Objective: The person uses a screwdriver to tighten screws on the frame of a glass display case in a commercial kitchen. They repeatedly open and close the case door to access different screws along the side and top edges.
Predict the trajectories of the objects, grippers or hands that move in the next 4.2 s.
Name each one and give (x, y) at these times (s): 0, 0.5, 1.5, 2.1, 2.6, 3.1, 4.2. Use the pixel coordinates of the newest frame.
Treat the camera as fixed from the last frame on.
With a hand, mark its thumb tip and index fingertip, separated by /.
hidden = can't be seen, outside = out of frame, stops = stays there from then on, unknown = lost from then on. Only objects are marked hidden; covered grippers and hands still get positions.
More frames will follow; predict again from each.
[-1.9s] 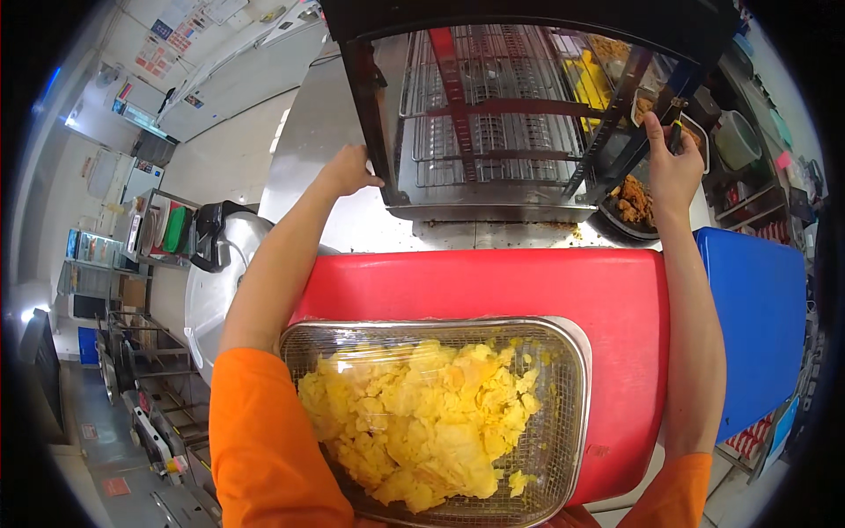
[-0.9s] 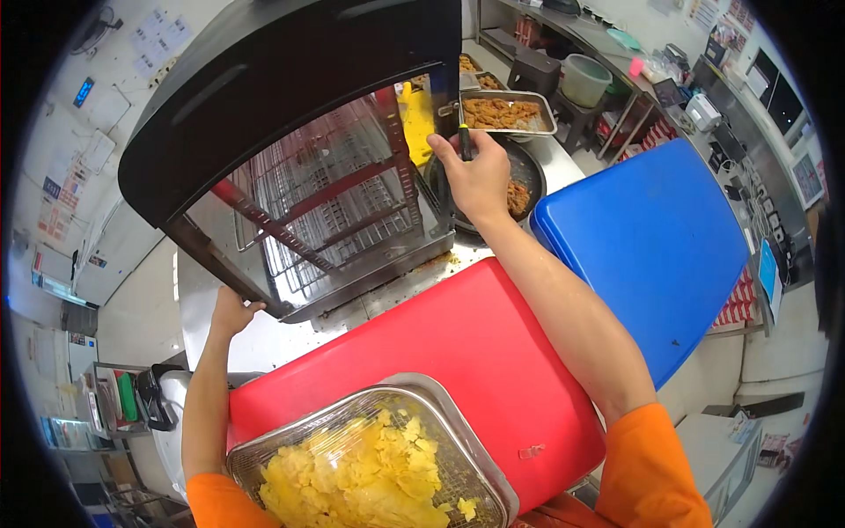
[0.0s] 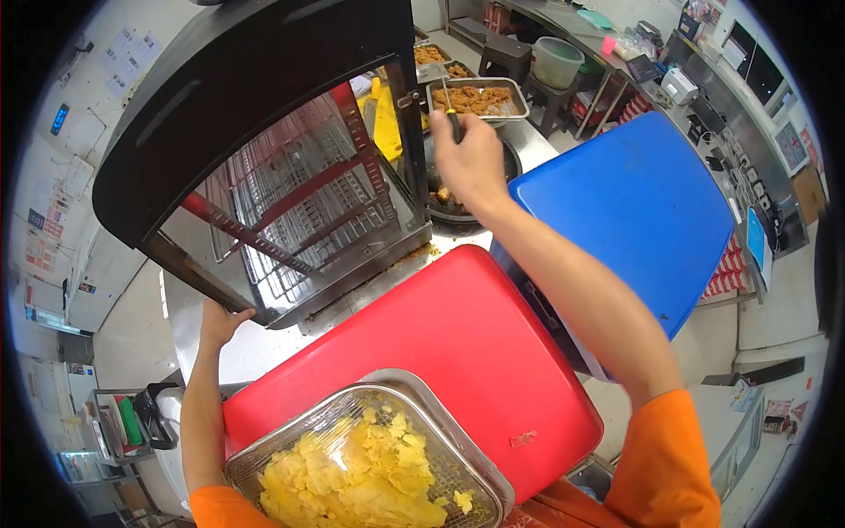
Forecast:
right hand: (433, 117)/(449, 131) (452, 137)/(464, 135) (453, 139)/(462, 122) (458, 134)/(466, 123) (453, 117)/(475, 121) (439, 105)/(446, 135) (458, 127)/(466, 131)

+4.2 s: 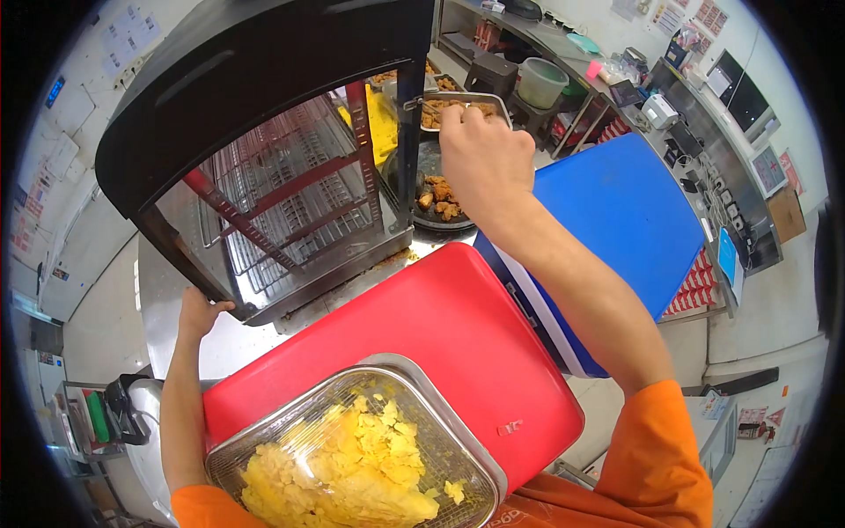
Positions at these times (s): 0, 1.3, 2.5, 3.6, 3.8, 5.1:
black and yellow screwdriver: (442, 111) (436, 114) (449, 125) (453, 125) (444, 120) (442, 102)
right hand: (457, 134)/(462, 138) (451, 144)/(456, 134) (459, 136)/(469, 140) (452, 136)/(471, 124) (456, 138)/(469, 143) (412, 110)/(432, 112)

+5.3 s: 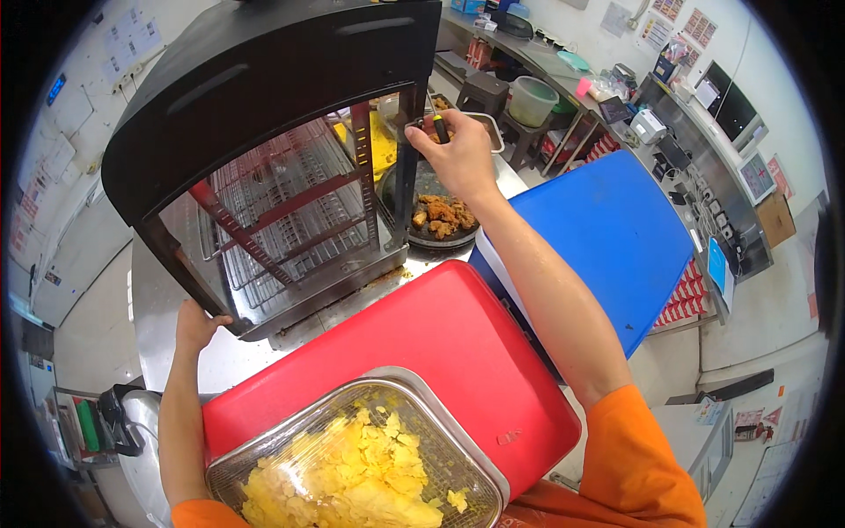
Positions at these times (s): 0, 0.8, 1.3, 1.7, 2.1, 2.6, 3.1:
black and yellow screwdriver: (438, 120) (464, 145) (459, 142) (443, 149) (450, 140) (457, 144) (462, 157)
left hand: (230, 323)/(217, 307) (228, 321)/(216, 306) (228, 321)/(215, 304) (228, 323)/(214, 304) (230, 320)/(209, 298) (232, 320)/(211, 295) (237, 316)/(213, 289)
right hand: (413, 135)/(430, 133) (473, 165)/(476, 144) (479, 165)/(474, 136) (450, 162)/(462, 157) (451, 147)/(466, 153) (455, 149)/(473, 151) (457, 138)/(458, 172)

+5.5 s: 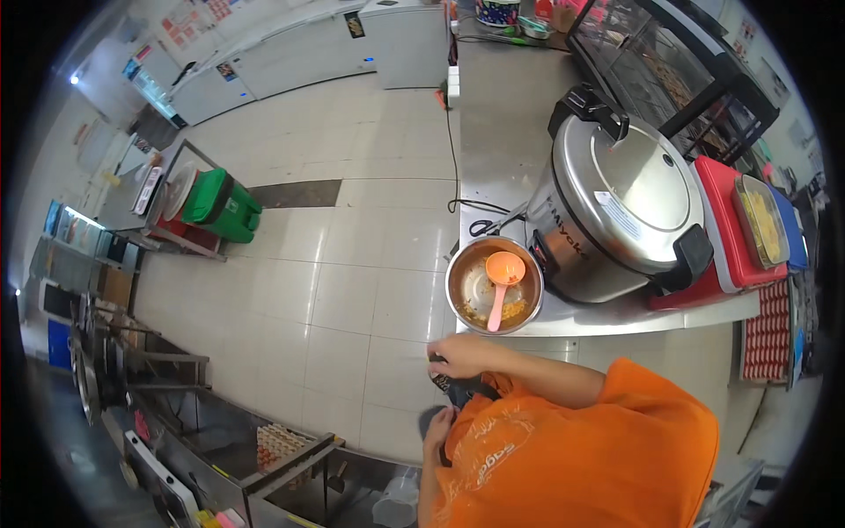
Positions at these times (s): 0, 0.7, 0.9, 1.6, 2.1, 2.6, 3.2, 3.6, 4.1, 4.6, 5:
black and yellow screwdriver: hidden (512, 191) (532, 176) (518, 172) (431, 248) (389, 410) (349, 455) (403, 484) (567, 494) (776, 341) (775, 248)
left hand: (452, 406)/(460, 413) (360, 287)/(363, 308) (366, 263)/(364, 277) (410, 206)/(402, 216) (381, 255)/(380, 257) (371, 340)/(368, 341) (474, 392)/(462, 391) (503, 408)/(499, 403) (564, 377)/(556, 373) (668, 344)/(662, 345) (778, 275)/(774, 267)
right hand: (436, 371)/(440, 361) (502, 191)/(508, 198) (522, 176)/(529, 179) (513, 175)/(519, 176) (429, 242)/(436, 244) (384, 404)/(382, 407) (351, 454)/(346, 451) (406, 481)/(397, 479) (569, 489)/(563, 490) (773, 337)/(773, 334) (773, 253)/(773, 245)

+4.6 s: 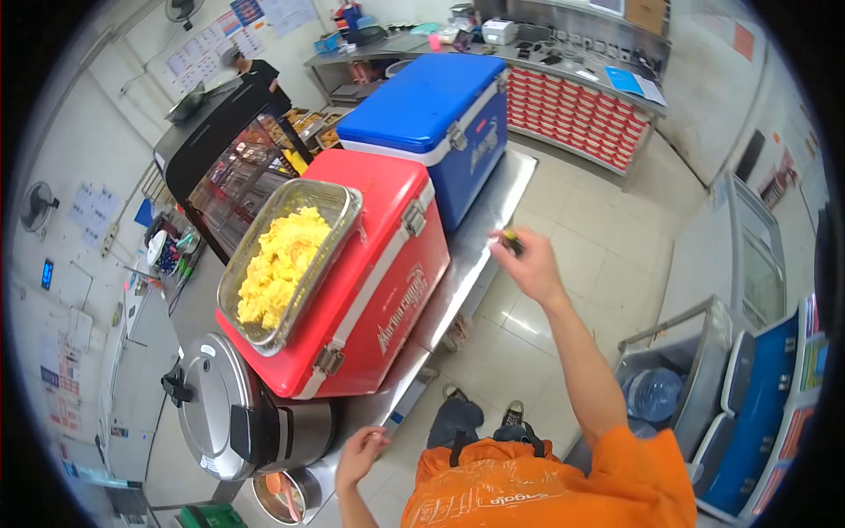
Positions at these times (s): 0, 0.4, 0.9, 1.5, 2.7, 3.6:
black and yellow screwdriver: (510, 236) (382, 177) (402, 166) (457, 154) (227, 187) (188, 292)
left hand: (378, 435)/(384, 432) (277, 345)/(275, 339) (372, 208)/(362, 200) (386, 227)/(370, 226) (217, 366)/(220, 360) (185, 325)/(187, 307)
right hand: (494, 249)/(495, 238) (382, 189)/(378, 179) (397, 169)/(397, 165) (441, 161)/(442, 166) (224, 203)/(230, 199) (192, 301)/(186, 298)

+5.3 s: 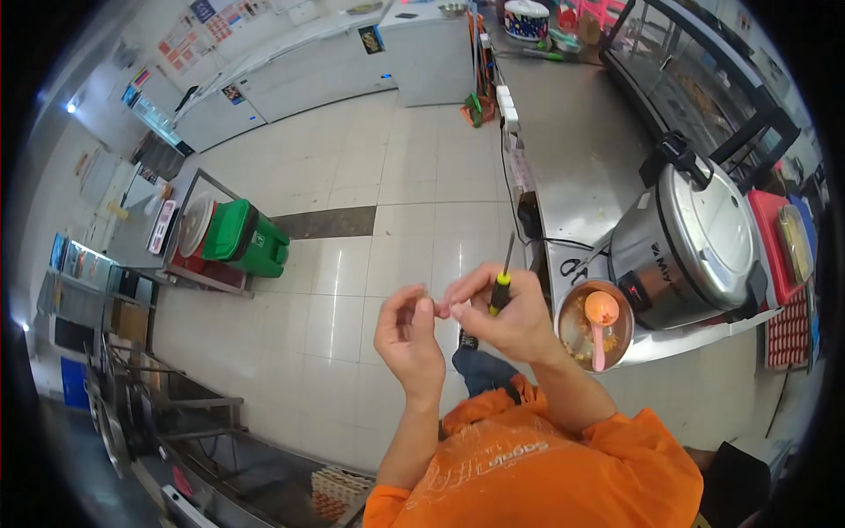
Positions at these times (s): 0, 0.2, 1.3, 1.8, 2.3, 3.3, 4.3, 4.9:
black and yellow screwdriver: (503, 279) (486, 206) (593, 130) (627, 183) (680, 199) (697, 179) (699, 196) (705, 198)
small metal clip with screw: (437, 305) (420, 228) (601, 123) (659, 161) (690, 186) hidden (704, 180) (706, 178)
left hand: (426, 304)/(422, 286) (418, 236)/(413, 222) (602, 119)/(607, 125) (681, 169)/(683, 168) (691, 187)/(691, 177) (717, 171)/(721, 178) (712, 175)/(708, 178) (712, 175)/(707, 178)
right hand: (461, 312)/(466, 302) (443, 234)/(446, 222) (594, 122)/(603, 120) (622, 172)/(627, 177) (679, 189)/(687, 198) (697, 180)/(705, 185) stops

